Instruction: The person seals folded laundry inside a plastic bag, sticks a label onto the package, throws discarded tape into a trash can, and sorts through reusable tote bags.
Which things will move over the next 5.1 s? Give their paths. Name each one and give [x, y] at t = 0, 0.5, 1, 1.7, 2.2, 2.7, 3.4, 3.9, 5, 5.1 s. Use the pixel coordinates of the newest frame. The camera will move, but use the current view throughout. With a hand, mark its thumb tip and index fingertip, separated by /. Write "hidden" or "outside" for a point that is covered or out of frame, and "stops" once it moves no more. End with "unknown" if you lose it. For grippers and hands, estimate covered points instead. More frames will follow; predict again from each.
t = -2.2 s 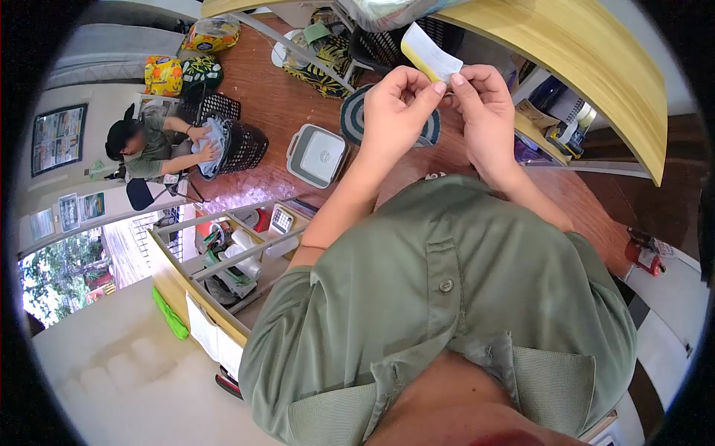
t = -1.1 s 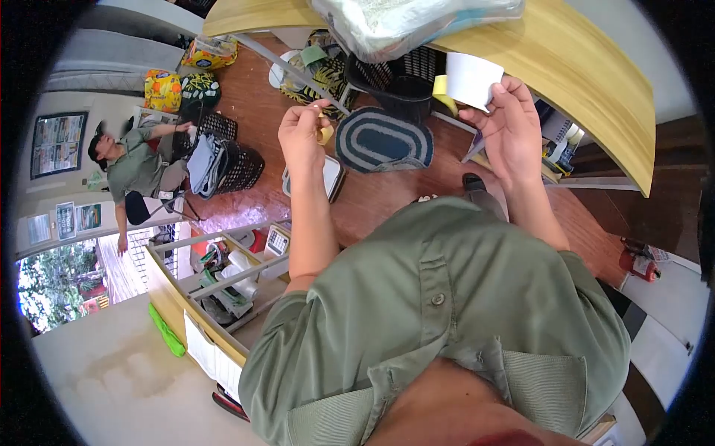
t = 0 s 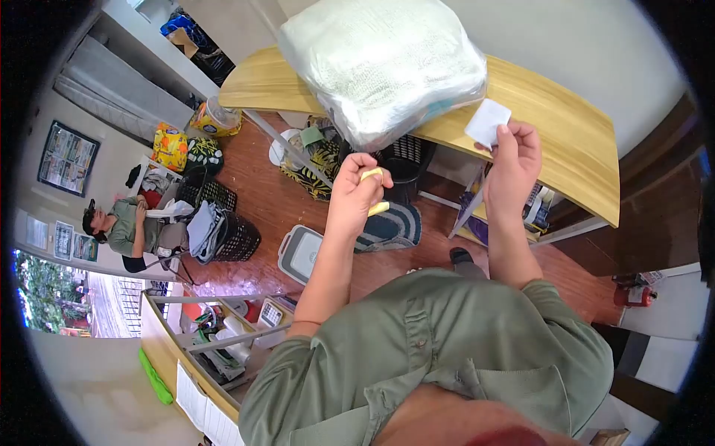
white adhesive label: [488, 123] [451, 76] [426, 94] [426, 91] [426, 91] [424, 80] [418, 89] hidden hidden hidden
yellow label backing paper: [375, 194] [371, 215] [372, 223] [375, 229] [362, 184] [376, 178] [318, 247] [295, 193] [192, 167] [188, 164]
plastic-wrapped laundry package: [382, 65] [382, 65] [382, 65] [382, 65] [382, 65] [383, 74] [412, 43] stops
left hand: [379, 173]/[373, 170] [368, 186]/[373, 184] [371, 195]/[376, 193] [377, 201]/[381, 198] [353, 153]/[354, 149] [370, 147]/[369, 144] [308, 224]/[313, 232] [292, 186]/[297, 182] [193, 166]/[192, 167] [189, 163]/[188, 163]
right hand: [502, 127]/[504, 129] [435, 102]/[442, 100] [410, 108]/[432, 79] [411, 181]/[425, 118] [393, 184]/[403, 131] [413, 105]/[434, 56] [328, 254]/[313, 245] [290, 189]/[279, 184] [283, 163]/[289, 163] [269, 157]/[274, 158]

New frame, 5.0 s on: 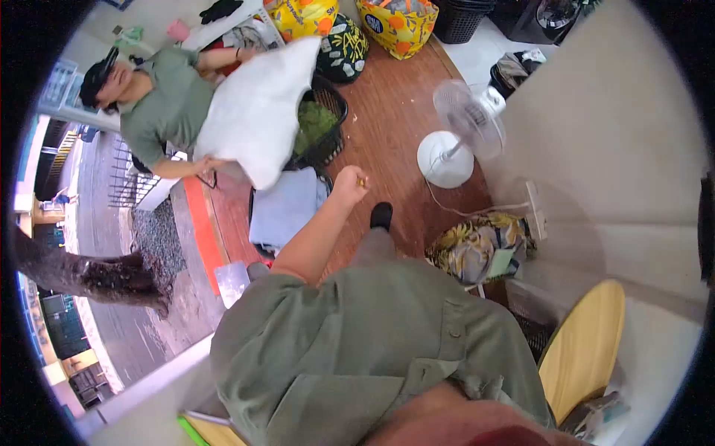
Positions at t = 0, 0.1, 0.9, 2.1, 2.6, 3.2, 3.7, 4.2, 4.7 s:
yellow label backing paper: [362, 182] [354, 157] outside hidden outside outside outside hidden hidden
left hand: [361, 170]/[357, 169] [355, 146]/[351, 142] outside outside outside outside outside outside unknown
right hand: [468, 300]/[469, 297] [465, 282]/[466, 280] [448, 11]/[447, 11] outside outside outside outside outside [543, 10]/[542, 12]

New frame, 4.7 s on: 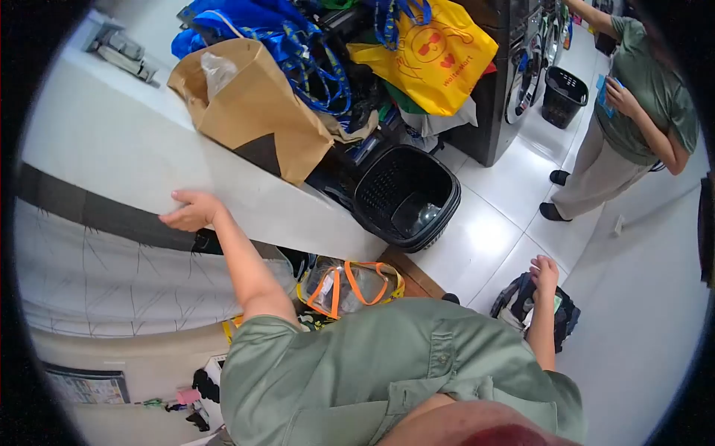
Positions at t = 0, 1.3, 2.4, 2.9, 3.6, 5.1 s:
white door: [168, 167] [157, 147] [220, 32] stops
blue woven tote with blue and printed straps: [397, 17] [397, 17] outside outside outside outside
indigo fabric tote bag: hidden outside outside outside outside [348, 19]
left hand: [172, 189]/[160, 215] [175, 204]/[165, 219] [162, 233]/[160, 230] [165, 221]/[163, 222] [368, 19]/[353, 13] [362, 2]/outside
right hand: [541, 257]/[538, 255] [433, 167]/[433, 170] outside outside [368, 12]/[375, 2] [382, 9]/[379, 11]

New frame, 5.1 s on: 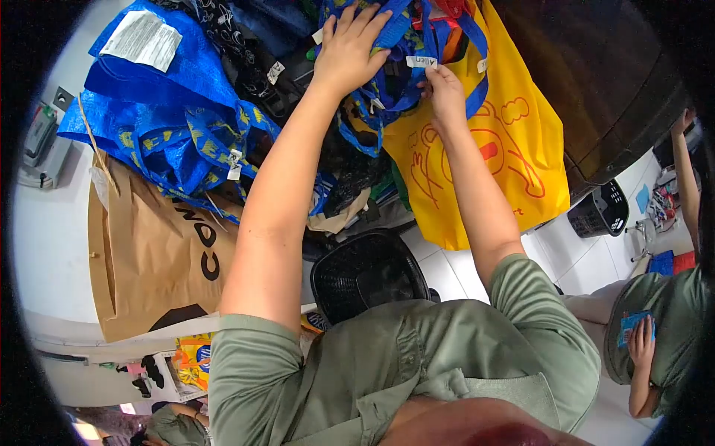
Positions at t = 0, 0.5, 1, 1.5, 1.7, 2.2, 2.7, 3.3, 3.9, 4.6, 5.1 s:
blue woven tote with blue and printed straps: [413, 45] outside stops
large blue IKEA bag with white label: [156, 100] [156, 100] [169, 148] [161, 137] [161, 130] [145, 116] [149, 148] stops
black and white patterned bag: [235, 39] [235, 39] [273, 40] [289, 22] [300, 12] [240, 7] [240, 7] [210, 33] [197, 60] [213, 79] [220, 75]
slate blue fabric bag: [279, 22] [279, 22] [279, 22] [279, 22] [279, 22] [279, 22] [279, 22] [256, 2] [236, 32] [239, 49] [246, 45]
green-handled tote bag: [342, 21] [342, 21] [342, 21] [342, 21] [342, 21] [342, 21] [342, 21] [342, 21] [342, 21] [302, 41] [330, 9]
indigo fabric tote bag: [352, 72] [253, 13] stops
left hand: [386, 50]/[386, 8] [327, 70]/[308, 57] [213, 142]/[194, 132] [213, 146]/[203, 135] [211, 150]/[200, 139] [220, 157]/[212, 145] [267, 62]/[256, 50] [260, 50]/[251, 55] [236, 50]/[233, 51] [239, 49]/[236, 52] [242, 50]/[240, 57]
right hand: [426, 67]/[418, 68] [488, 38]/[513, 38] [286, 69]/[287, 45] [353, 22]/[360, 16] [374, 11]/[379, 7] [338, 14]/[337, 20] [222, 133]/[216, 107] [278, 34]/[290, 14] [349, 10]/[331, 8] [317, 55]/[315, 43] [323, 3]/[321, 14]

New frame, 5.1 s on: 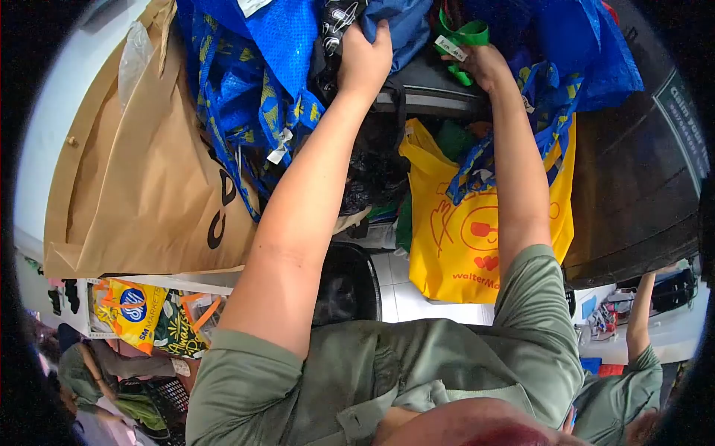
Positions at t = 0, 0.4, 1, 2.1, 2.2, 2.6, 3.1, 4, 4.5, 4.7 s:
blue woven tote with blue and printed straps: [581, 61] [581, 61] [581, 61] [581, 61] [581, 61] [581, 61] [581, 61] [600, 131] [630, 158] [630, 158]
black and white patterned bag: [338, 28] [340, 27] [348, 2] [397, 35] stops
slate blue fabric bag: [400, 25] [400, 22] [397, 1] [435, 0] stops
green-handled tote bag: [460, 42] [461, 43] [410, 61] [467, 32] stops
indigo fabric tote bag: [520, 39] [520, 39] [520, 39] [502, 134] [505, 137] [509, 147] [524, 127] [459, 81] [467, 72] [465, 91]
left hand: [385, 23]/[368, 25] [390, 23]/[375, 21] [392, 20]/[375, 22] [472, 119]/[470, 101] [474, 116]/[474, 107] [485, 119]/[488, 123] [496, 124]/[479, 103] [407, 57]/[407, 55] [419, 73]/[417, 68] [438, 77]/[437, 77]
right hand: [460, 33]/[446, 38] [462, 33]/[448, 40] [395, 74]/[389, 84] [498, 135]/[503, 129] [494, 133]/[495, 128] [495, 133]/[495, 132] [488, 147]/[497, 140] [548, 135]/[556, 134] [430, 201]/[470, 179] [371, 317]/[374, 301]

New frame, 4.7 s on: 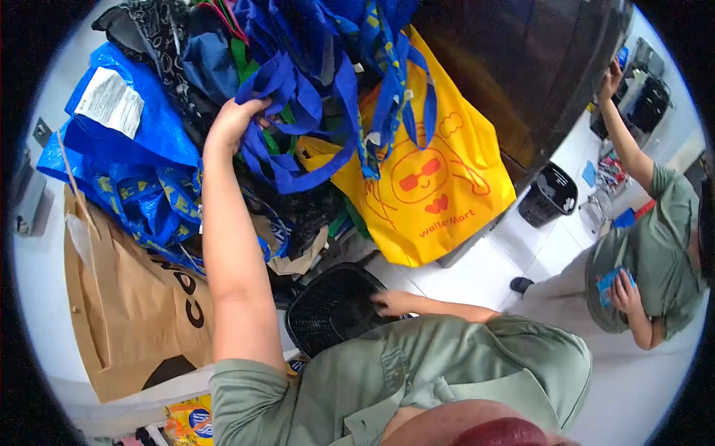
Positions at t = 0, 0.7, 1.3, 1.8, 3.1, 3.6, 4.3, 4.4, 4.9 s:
indigo fabric tote bag: [290, 95] [303, 89] [310, 96] [304, 89] [320, 155] [329, 114] stops
brown paper shopping bag: [134, 307] [134, 307] [134, 307] [134, 307] [134, 307] [134, 307] [129, 280] [125, 289] [117, 344]
left hand: [268, 101]/[270, 101] [278, 82]/[284, 75] [275, 83]/[280, 77] [267, 85]/[273, 75] [295, 112]/[278, 82] [251, 371]/[208, 378] [197, 363]/[164, 348] [199, 356]/[167, 342] [216, 372]/[183, 371]
right hand: [380, 312]/[375, 298] [440, 366]/[439, 363] [447, 331]/[453, 334] [421, 311]/[427, 307] [376, 159]/[381, 140] [317, 249]/[315, 233] [241, 325]/[239, 293] [244, 326]/[241, 295] [258, 346]/[243, 326]

